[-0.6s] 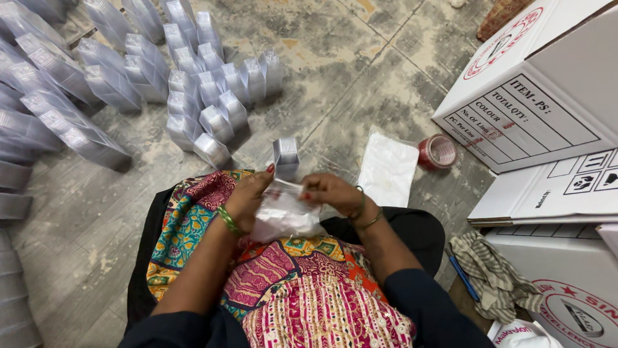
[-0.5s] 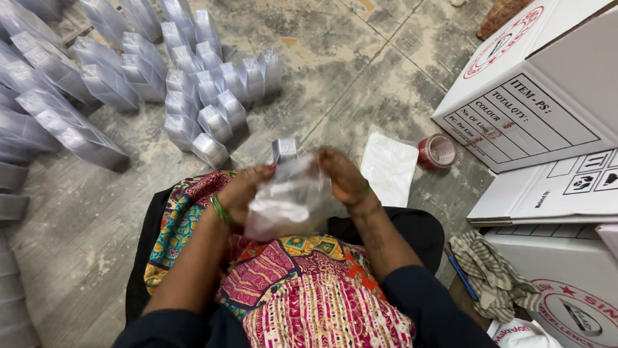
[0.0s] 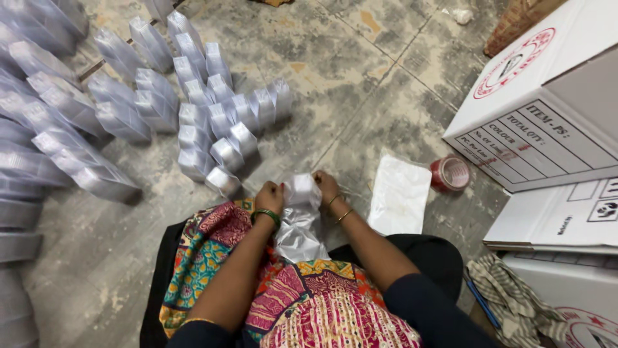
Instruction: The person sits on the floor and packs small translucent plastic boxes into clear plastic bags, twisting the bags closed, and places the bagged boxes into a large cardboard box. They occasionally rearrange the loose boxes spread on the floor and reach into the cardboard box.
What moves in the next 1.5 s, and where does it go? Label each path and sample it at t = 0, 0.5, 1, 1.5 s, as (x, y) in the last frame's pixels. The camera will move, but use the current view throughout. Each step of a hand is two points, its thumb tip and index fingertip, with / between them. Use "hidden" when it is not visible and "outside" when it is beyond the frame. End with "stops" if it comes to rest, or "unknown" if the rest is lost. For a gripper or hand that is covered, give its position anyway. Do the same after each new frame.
stack of translucent plastic boxes: (281, 99) (281, 98) (335, 169) (336, 185)
left hand: (284, 178)/(277, 185) (287, 187)/(282, 192) (281, 187)/(277, 191) (272, 184)/(269, 185)
right hand: (306, 178)/(309, 175) (272, 111)/(275, 75) (329, 179)/(343, 157) (336, 200)/(348, 177)

